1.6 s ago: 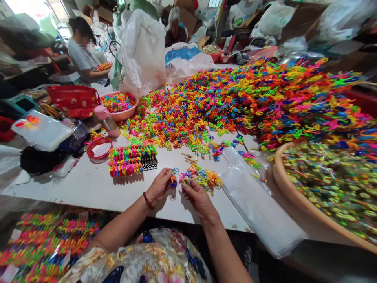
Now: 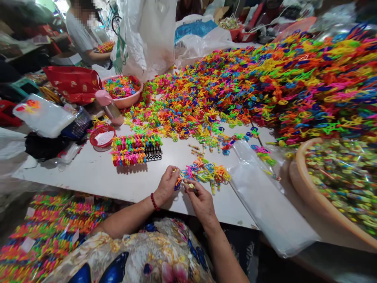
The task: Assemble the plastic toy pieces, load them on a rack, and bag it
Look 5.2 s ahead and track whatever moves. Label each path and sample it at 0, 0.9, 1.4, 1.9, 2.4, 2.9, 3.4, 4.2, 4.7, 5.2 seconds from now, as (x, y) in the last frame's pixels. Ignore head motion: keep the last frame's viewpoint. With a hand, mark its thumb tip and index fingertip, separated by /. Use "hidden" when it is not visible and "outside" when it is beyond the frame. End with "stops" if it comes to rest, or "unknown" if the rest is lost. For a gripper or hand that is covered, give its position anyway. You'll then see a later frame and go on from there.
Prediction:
toy bicycle with blue wheels: (179, 182) (181, 182) (191, 175) stops
yellow, green and red toy bicycle: hidden hidden hidden (178, 148) (187, 176) (179, 178) (180, 180) (175, 181) (169, 181) (164, 177)
right hand: (184, 185)/(183, 182) (185, 189)/(179, 180) (214, 182)/(210, 171) (198, 181)/(195, 179) (190, 180)/(190, 174) (178, 188)/(176, 179) (184, 183)/(182, 178) (174, 189)/(171, 184) (168, 189)/(164, 185) (167, 186)/(165, 181)

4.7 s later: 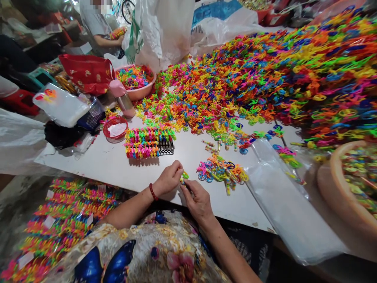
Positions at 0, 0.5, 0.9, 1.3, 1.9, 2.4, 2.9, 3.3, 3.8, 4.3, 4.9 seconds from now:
black rack of colorful toy bicycles: (150, 143) (150, 143) (150, 143) (150, 143) (150, 143) (150, 143) (150, 143) (150, 143) (150, 141) (150, 139) (157, 153)
yellow, green and red toy bicycle: (184, 177) (178, 173) (175, 174) (173, 174) (175, 176) (176, 177) (181, 176) (185, 167) (164, 149) (162, 151) hidden
left hand: (184, 171)/(182, 173) (178, 164)/(178, 167) (175, 165)/(175, 169) (172, 164)/(173, 168) (171, 164)/(178, 168) (172, 165)/(178, 169) (178, 167)/(181, 166) (158, 158)/(163, 149) (156, 150)/(162, 140) (158, 151)/(163, 138) (172, 170)/(179, 154)
right hand: (183, 186)/(179, 181) (181, 182)/(178, 177) (179, 180)/(175, 176) (177, 181)/(173, 176) (179, 181)/(174, 176) (179, 181)/(173, 176) (183, 180)/(177, 174) (181, 170)/(178, 171) (161, 150)/(159, 150) (162, 152)/(159, 153) (183, 166)/(178, 161)

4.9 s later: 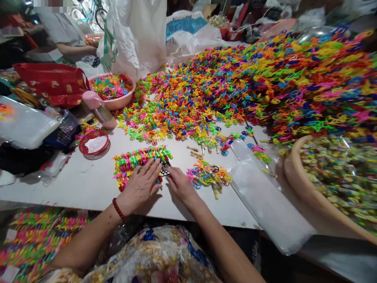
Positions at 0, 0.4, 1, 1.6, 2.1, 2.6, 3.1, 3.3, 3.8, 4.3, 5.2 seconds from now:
toy bicycle with blue wheels: (194, 178) (192, 180) (166, 177) (166, 177) hidden hidden hidden hidden hidden hidden hidden
orange and light blue toy bicycle: hidden hidden (194, 179) (194, 179) (193, 177) (181, 176) (170, 174) (168, 176) (171, 178) hidden hidden
orange and dark blue toy bicycle: hidden hidden hidden hidden hidden hidden hidden hidden (207, 171) (207, 171) (178, 172)
left hand: (159, 183)/(164, 166) (163, 184)/(169, 173) (161, 184)/(167, 165) (164, 187)/(169, 170) (167, 187)/(170, 177) (165, 187)/(171, 174) (164, 187)/(171, 165) (167, 187)/(173, 166) (169, 182)/(176, 168) (170, 186)/(177, 172) (170, 187)/(177, 165)
right hand: (171, 177)/(165, 172) (202, 184)/(197, 177) (166, 176)/(159, 174) (166, 178)/(160, 171) (200, 177)/(195, 175) (180, 176)/(177, 172) (170, 175)/(164, 173) (169, 175)/(164, 176) (166, 175)/(161, 171) (190, 181)/(189, 176) (172, 173)/(171, 173)

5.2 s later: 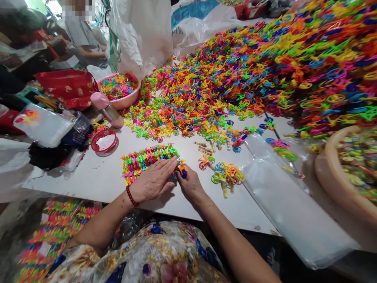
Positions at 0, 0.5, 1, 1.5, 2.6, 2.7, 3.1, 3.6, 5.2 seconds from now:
black rack of colorful toy bicycles: (150, 164) (150, 162) (149, 162) (149, 165) (150, 163) (150, 164) (151, 164) (152, 164) (167, 166)
orange toy bicycle with red wheel: (206, 161) (206, 161) (206, 161) (205, 162) (180, 169) (180, 170) (181, 172) (180, 171) hidden
left hand: (173, 184)/(179, 162) (174, 184)/(179, 162) (176, 188)/(182, 165) (179, 184)/(182, 167) (176, 178)/(181, 159) (177, 179)/(182, 160) (179, 180)/(185, 162) (181, 179)/(183, 161) (143, 191)/(147, 183)
right hand: (176, 170)/(176, 170) (177, 171)/(172, 169) (171, 173)/(167, 164) (212, 166)/(212, 170) (179, 170)/(176, 172) (180, 169)/(176, 172) (182, 170)/(179, 172) (177, 168)/(175, 173) (195, 160)/(193, 153)

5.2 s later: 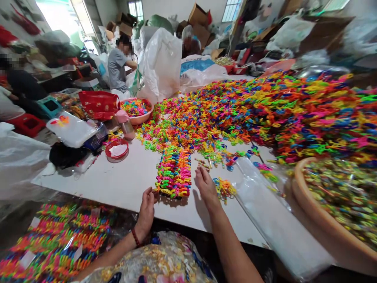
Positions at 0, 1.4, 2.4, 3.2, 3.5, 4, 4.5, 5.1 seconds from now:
black rack of colorful toy bicycles: (174, 174) (174, 174) (174, 174) (174, 174) (174, 174) (174, 174) (179, 182) (185, 181)
clear plastic bag: hidden (283, 204) (249, 211) (213, 176) (206, 126) (184, 128) (182, 139) (184, 149)
left hand: (152, 193)/(154, 189) (278, 248)/(270, 246) (252, 209)/(233, 216) (199, 168)/(201, 170) (179, 128)/(178, 133) (167, 138)/(167, 142) (167, 152)/(170, 153) (173, 165)/(172, 170)
right hand: (199, 171)/(197, 167) (333, 184)/(329, 181) (252, 219)/(258, 208) (216, 197)/(217, 203) (231, 145)/(235, 146) (197, 142)/(200, 144) (195, 159)/(192, 158) (198, 169)/(193, 167)

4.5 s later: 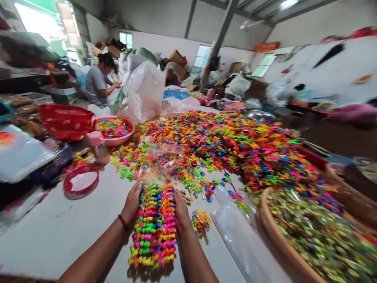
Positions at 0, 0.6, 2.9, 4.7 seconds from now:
black rack of colorful toy bicycles: (155, 224) (162, 221) (165, 226) (154, 238)
clear plastic bag: (160, 167) (162, 179) (169, 189) (161, 186)
left hand: (144, 184)/(147, 183) (149, 201)/(147, 205) (148, 215)/(150, 201) (142, 210)/(142, 220)
right hand: (173, 191)/(170, 189) (176, 205)/(171, 201) (179, 220)/(180, 212) (167, 220)/(167, 217)

